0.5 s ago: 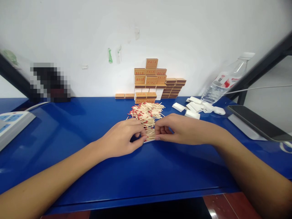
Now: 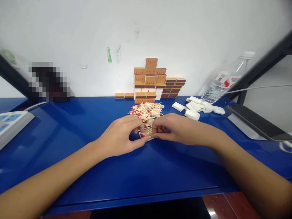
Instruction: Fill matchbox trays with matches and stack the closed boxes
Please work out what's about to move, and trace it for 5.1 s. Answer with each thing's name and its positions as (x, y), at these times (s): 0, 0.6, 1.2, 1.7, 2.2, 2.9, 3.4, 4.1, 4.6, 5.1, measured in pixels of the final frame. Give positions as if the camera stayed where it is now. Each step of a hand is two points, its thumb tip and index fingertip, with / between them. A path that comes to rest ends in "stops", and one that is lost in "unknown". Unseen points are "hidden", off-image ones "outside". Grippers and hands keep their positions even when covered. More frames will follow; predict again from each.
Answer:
white matchbox tray: (146, 135) (147, 135) (146, 135) (146, 136) (147, 136) (147, 137) (149, 146) stops
bunch of red-tipped matches: hidden hidden hidden hidden hidden hidden (149, 129) (148, 129) (149, 143) (149, 144)
left hand: (147, 137)/(143, 134) (147, 141)/(143, 133) (146, 141)/(141, 134) (146, 140)/(141, 135) (146, 141)/(142, 135) (146, 141)/(142, 135) (147, 153)/(144, 143) (137, 129)/(136, 129) (146, 141)/(143, 132) (146, 151)/(141, 143)
right hand: (156, 136)/(159, 138) (149, 133)/(153, 136) (152, 131)/(158, 133) (152, 134)/(155, 137) (149, 134)/(153, 137) (148, 135)/(147, 138) (155, 131)/(159, 130) (153, 131)/(158, 133) (157, 142)/(162, 143) (152, 143)/(158, 144)

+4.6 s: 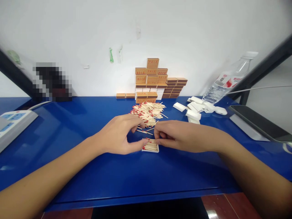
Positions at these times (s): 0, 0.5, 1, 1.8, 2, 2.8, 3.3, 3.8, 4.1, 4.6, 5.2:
white matchbox tray: (150, 147) (150, 144) (149, 140) (149, 139) (148, 138) (148, 137) (148, 138) (147, 140) stops
left hand: (147, 140)/(144, 131) (147, 150)/(142, 143) (145, 146)/(141, 139) (146, 145)/(140, 138) (146, 144)/(140, 138) (145, 143)/(140, 137) (145, 144)/(140, 137) (144, 134)/(141, 131) (139, 131)/(139, 132) (137, 131)/(137, 133) (137, 127)/(136, 130)
right hand: (158, 142)/(163, 143) (153, 142)/(158, 144) (162, 140)/(164, 142) (156, 136)/(159, 138) (154, 136)/(157, 139) (154, 133)/(159, 136) (154, 136)/(158, 139) (156, 129)/(159, 132) (154, 129)/(158, 132) (151, 129)/(156, 133) (152, 137)/(155, 138)

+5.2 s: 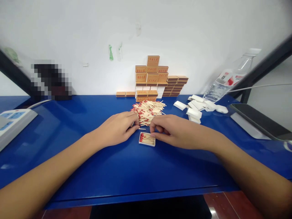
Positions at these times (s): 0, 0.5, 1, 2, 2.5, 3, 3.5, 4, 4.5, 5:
white matchbox tray: (147, 139) (147, 139) (147, 139) (147, 139) (147, 139) (147, 139) (147, 139) (147, 139) (146, 128) (142, 119)
left hand: (138, 126)/(136, 128) (137, 128)/(134, 130) (145, 128)/(142, 129) (138, 132)/(136, 134) (144, 125)/(140, 128) (148, 134)/(146, 137) (139, 121)/(137, 123) (145, 130)/(140, 129) (146, 135)/(143, 127) (142, 127)/(139, 117)
right hand: (153, 135)/(156, 137) (151, 136)/(156, 139) (162, 118)/(167, 122) (159, 122)/(163, 125) (153, 134)/(159, 136) (154, 133)/(158, 136) (156, 135)/(157, 137) (152, 150)/(148, 132) (153, 126)/(156, 121) (182, 90)/(184, 93)

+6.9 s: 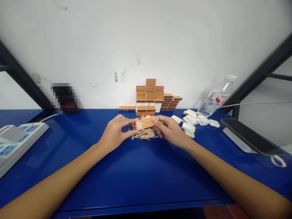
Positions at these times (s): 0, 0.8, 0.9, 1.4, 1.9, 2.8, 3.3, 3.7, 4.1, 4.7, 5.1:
white matchbox tray: (140, 125) (141, 124) (141, 124) (146, 132) (146, 135) (144, 128) (145, 128) (143, 134) (143, 124) hidden hidden
orange matchbox sleeve: (148, 122) (156, 120) (162, 129) (159, 145) (159, 145) (156, 125) (155, 125) (145, 133) (143, 124) (131, 105) (131, 105)
left hand: (139, 132)/(138, 122) (139, 131)/(140, 118) (140, 132)/(140, 120) (144, 140)/(144, 127) (146, 143)/(147, 130) (143, 135)/(142, 123) (145, 137)/(144, 125) (147, 143)/(146, 125) (142, 131)/(139, 121) (131, 108)/(129, 105) (130, 107)/(129, 103)
right hand: (152, 118)/(157, 127) (159, 113)/(166, 125) (157, 116)/(167, 128) (150, 133)/(151, 134) (150, 135)/(151, 137) (154, 117)/(151, 122) (152, 121)/(148, 118) (146, 131)/(144, 119) (147, 131)/(146, 113) (157, 117)/(156, 113) (156, 118)/(156, 115)

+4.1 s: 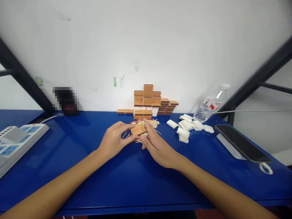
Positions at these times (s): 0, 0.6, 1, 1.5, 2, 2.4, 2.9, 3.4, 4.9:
orange matchbox sleeve: (138, 129) (129, 109) stops
white matchbox tray: (183, 132) (183, 132) (183, 132) (183, 132) (182, 132) (150, 151) (149, 153) (147, 151) (143, 144)
left hand: (137, 136)/(135, 126) (129, 112)/(127, 108) (128, 111)/(127, 107) (123, 119)/(122, 121) (132, 130)/(133, 127) (144, 157)/(139, 143) (145, 161)/(144, 146) (144, 157)/(141, 149) (140, 150)/(136, 145)
right hand: (141, 136)/(142, 118) (152, 122)/(152, 118) (152, 123)/(152, 120) (171, 117)/(170, 119) (179, 136)/(183, 130) (149, 157)/(149, 148) (146, 140)/(148, 140) (150, 138)/(152, 138) (150, 142)/(153, 143)

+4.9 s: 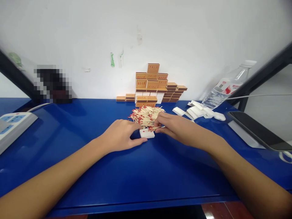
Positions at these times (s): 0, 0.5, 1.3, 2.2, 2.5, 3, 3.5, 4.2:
white matchbox tray: (147, 133) (148, 134) (148, 135) (146, 138) (148, 138) (149, 138) (151, 140) (148, 137)
bunch of red-tipped matches: (152, 127) (151, 131) (147, 133) (148, 136) (148, 137) (148, 138) (150, 140) (148, 138)
left hand: (144, 139)/(139, 134) (146, 140)/(140, 135) (146, 140)/(138, 138) (147, 142)/(139, 138) (148, 143)/(138, 137) (148, 144)/(140, 138) (149, 146)/(143, 140) (147, 143)/(141, 137)
right hand: (156, 130)/(158, 131) (157, 125)/(165, 131) (152, 132)/(161, 139) (146, 140)/(148, 143) (149, 134)/(151, 136) (154, 136)/(158, 139) (161, 129)/(160, 126) (156, 126)/(162, 129)

